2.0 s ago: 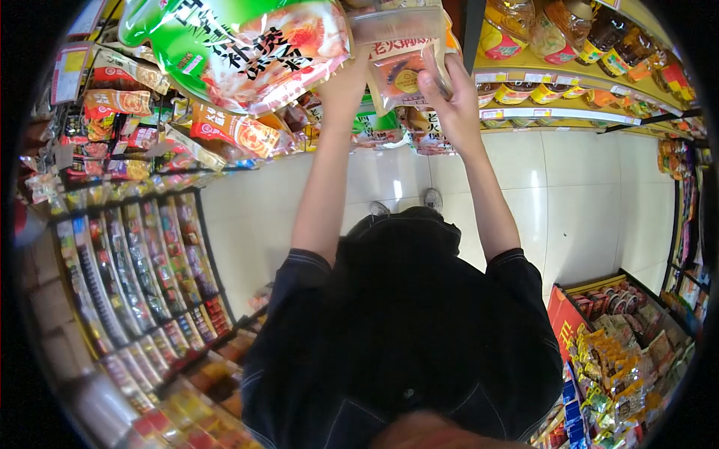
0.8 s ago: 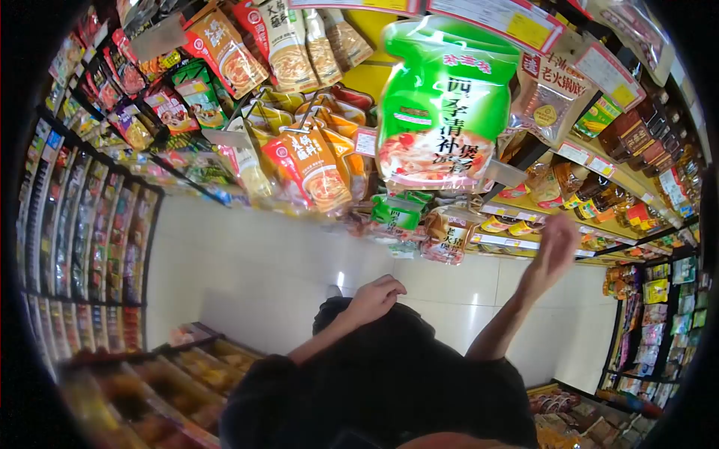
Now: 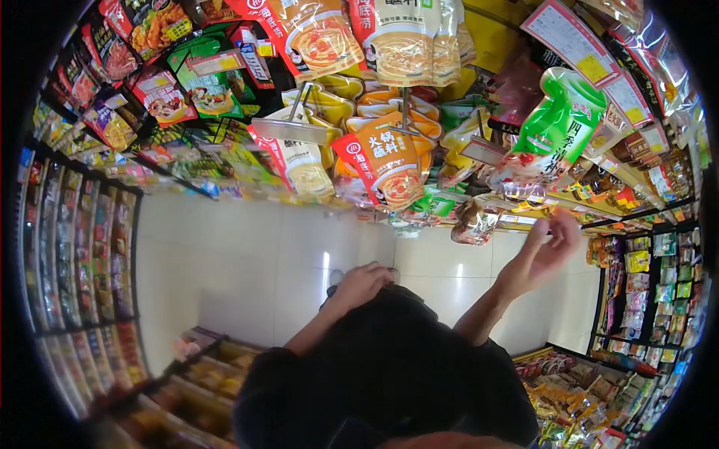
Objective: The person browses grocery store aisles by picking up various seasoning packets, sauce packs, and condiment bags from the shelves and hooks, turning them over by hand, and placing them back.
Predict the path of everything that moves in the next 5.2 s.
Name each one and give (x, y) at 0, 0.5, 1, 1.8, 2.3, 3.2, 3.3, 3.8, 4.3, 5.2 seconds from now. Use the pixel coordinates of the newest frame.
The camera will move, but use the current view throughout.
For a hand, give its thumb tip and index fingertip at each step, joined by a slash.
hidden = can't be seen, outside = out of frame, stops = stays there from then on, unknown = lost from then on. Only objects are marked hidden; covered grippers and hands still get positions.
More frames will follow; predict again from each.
green soup seasoning pouch: (554, 132) (554, 132) (558, 136) (556, 143) (576, 164) (488, 225) (489, 222) (489, 188) (487, 180) (483, 165)
left hand: (383, 279)/(388, 278) (354, 280)/(360, 280) (342, 291)/(346, 290) (358, 295)/(362, 294) (362, 292)/(367, 290) (467, 213)/(469, 192) (468, 207)/(470, 181) (486, 193)/(484, 161) (481, 185)/(478, 160) (482, 180)/(484, 147)
right hand: (533, 213)/(561, 205) (555, 196)/(565, 192) (499, 164)/(581, 159) (523, 160)/(587, 140) (550, 181)/(601, 160) (459, 253)/(501, 222) (461, 250)/(503, 219) (459, 206)/(497, 184) (457, 200)/(496, 178) (458, 188)/(489, 164)

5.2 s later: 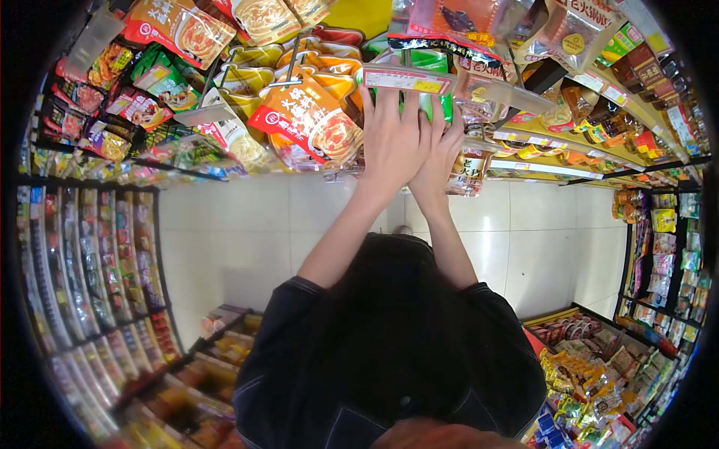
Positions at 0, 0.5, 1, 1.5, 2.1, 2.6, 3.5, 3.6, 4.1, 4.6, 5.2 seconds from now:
green soup seasoning pouch: (425, 99) (424, 105) (425, 129) (456, 155) (492, 129) (498, 126) (491, 81) (492, 86) (489, 108) stops
black hot pot base packet with clear window: (454, 19) (454, 19) (454, 19) (454, 19) (454, 19) (454, 19) (454, 19) (454, 19) (454, 19) (454, 19) outside
left hand: (424, 117)/(414, 77) (419, 138)/(412, 93) (434, 158)/(433, 113) (454, 182)/(454, 141) (497, 135)/(499, 103) (505, 135)/(507, 102) (500, 104)/(497, 72) (502, 120)/(498, 91) (384, 258)/(381, 259) (262, 287)/(264, 292) (273, 302)/(273, 303)
right hand: (405, 131)/(432, 96) (417, 136)/(443, 105) (425, 157)/(454, 126) (446, 184)/(488, 153) (477, 143)/(518, 129) (475, 153)/(522, 135) (480, 123)/(516, 101) (485, 132)/(522, 110) (404, 234)/(404, 223) (253, 276)/(248, 270) (421, 21)/(528, 6)

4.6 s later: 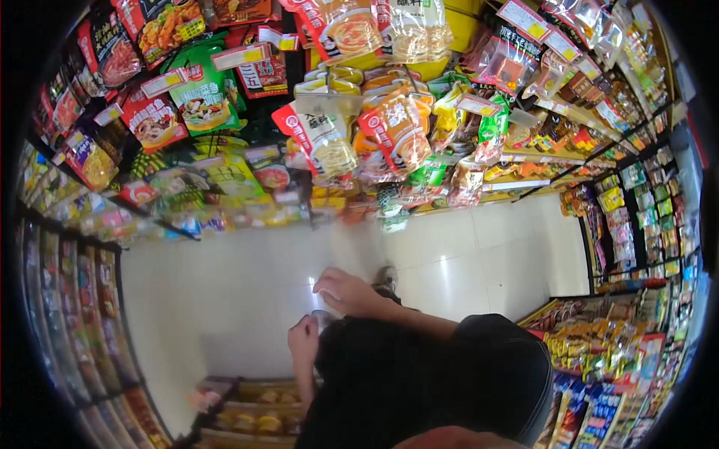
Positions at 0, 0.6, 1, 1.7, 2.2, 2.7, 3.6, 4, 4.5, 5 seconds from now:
black hot pot base packet with clear window: (506, 59) (511, 62) (510, 60) (529, 142) (489, 197) (484, 154) (456, 74) (452, 47) (450, 33) (454, 33)
left hand: (313, 318)/(314, 325) (290, 354)/(288, 356) (289, 340)/(286, 340) (295, 303)/(292, 307) (479, 177)/(473, 166) (468, 151)/(487, 129) (433, 30)/(434, 11) outside (428, 6)/outside (441, 12)/outside
right hand: (324, 295)/(318, 289) (495, 74)/(533, 68) (494, 62)/(551, 63) (520, 164)/(550, 128) (480, 224)/(500, 186) (469, 167)/(486, 144) (451, 96)/(475, 56) (438, 60)/(481, 27) (443, 51)/(475, 17) (443, 49)/(478, 13)

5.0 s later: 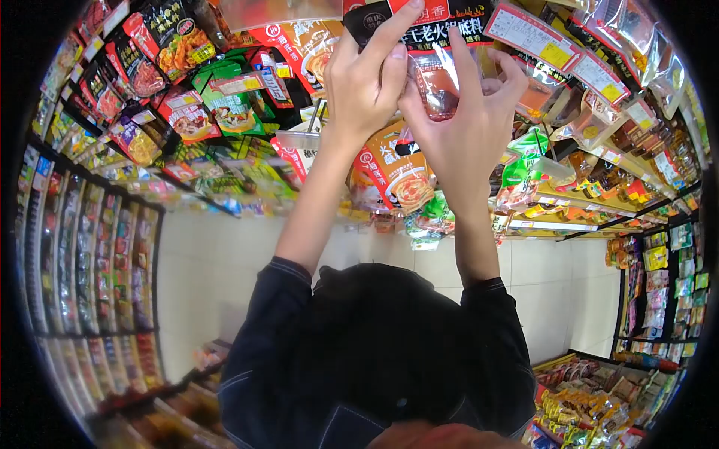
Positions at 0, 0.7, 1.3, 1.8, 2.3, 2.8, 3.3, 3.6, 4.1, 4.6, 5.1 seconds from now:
black hot pot base packet with clear window: (431, 65) (435, 65) (405, 65) stops
purple and red fish seasoning packet: (135, 140) (135, 140) (135, 140) (135, 140) (135, 140) (135, 140) (135, 140) (135, 140) (135, 145) (128, 151) (114, 181)
left hand: (396, 41)/(413, 2) (407, 39)/(404, 5) (346, 228)/(357, 212) (259, 353)/(262, 354) (217, 319)/(220, 319) (181, 253)/(184, 252) (179, 282)/(182, 279) (172, 247)/(175, 247) (165, 248)/(168, 250) (154, 241)/(158, 243) (99, 176)/(108, 168)
right hand: (416, 87)/(455, 34) (417, 84)/(460, 37) (397, 150)/(440, 95) (250, 275)/(252, 274) (214, 276)/(216, 275) (185, 227)/(185, 224) (190, 211)/(191, 207) (168, 184)/(172, 178) (138, 155)/(149, 143) (134, 157)/(141, 155) (128, 186)/(134, 183)

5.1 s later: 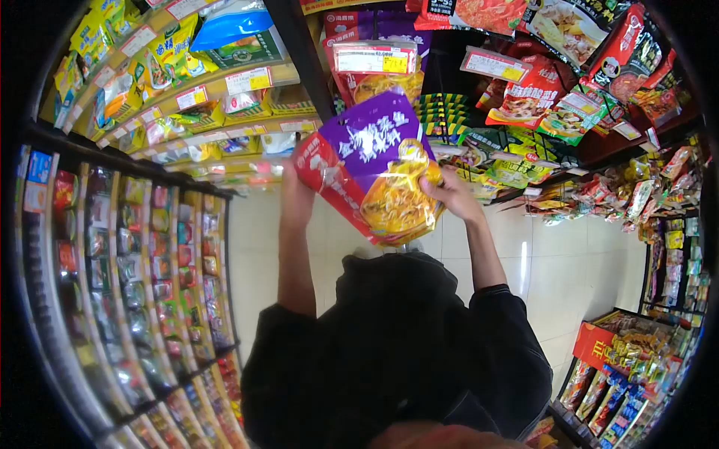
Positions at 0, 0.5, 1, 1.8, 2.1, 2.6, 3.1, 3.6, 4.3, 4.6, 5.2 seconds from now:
purple and red fish seasoning packet: (374, 168) (433, 238) (573, 255) (659, 190) (667, 137) (665, 121) (657, 129) (674, 106) (663, 104) stops
black and red spicy stir-fry seasoning packet: (652, 81) (652, 81) (652, 81) (652, 81) (652, 81) (652, 81) (652, 81) (652, 81) (645, 92) (646, 102) (680, 128)
left hand: (294, 152)/(314, 133) (428, 210)/(421, 203) (572, 249)/(570, 240) (683, 178)/(677, 170) unknown
right hand: (421, 182)/(413, 174) (451, 261)/(447, 251) (573, 251)/(579, 240) (684, 176)/(680, 169) unknown

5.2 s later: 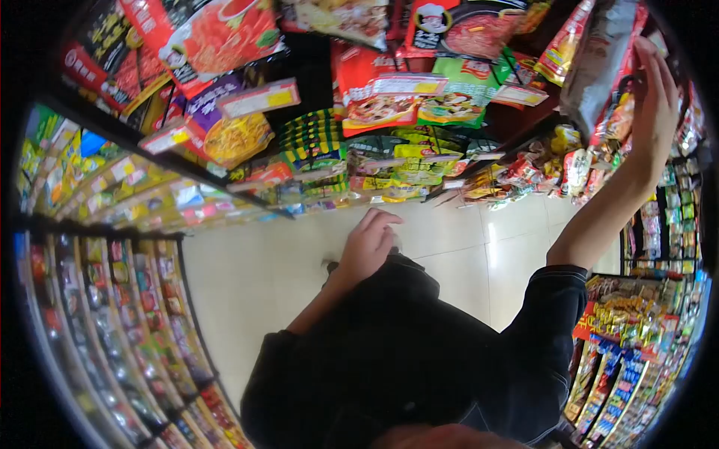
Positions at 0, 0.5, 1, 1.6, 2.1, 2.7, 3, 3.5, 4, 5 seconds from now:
black and red spicy stir-fry seasoning packet: (603, 65) (573, 185) (316, 208) (213, 172) (213, 148) (228, 144) (226, 128) (222, 137) stops
black and red tomato hot pot base packet: (213, 31) (213, 31) (213, 31) (213, 31) (213, 31) (213, 31) (213, 31) (213, 31) (223, 25) (404, 212)
left hand: (388, 231)/(397, 222) (406, 212)/(415, 197) (291, 194)/(293, 189) (193, 169)/(155, 167) (197, 153)/(179, 137) (209, 135)/(189, 119) (217, 134)/(191, 116) (218, 169)/(218, 158) (180, 25)/(173, 24) (386, 235)/(379, 213)
right hand: (646, 52)/(633, 34) (585, 205)/(584, 200) (329, 225)/(328, 208) (202, 141)/(209, 135) (195, 117)/(200, 109) (227, 123)/(233, 108) (389, 116)/(401, 102) (403, 128)/(417, 115) (407, 176)/(407, 168) (435, 213)/(428, 175)

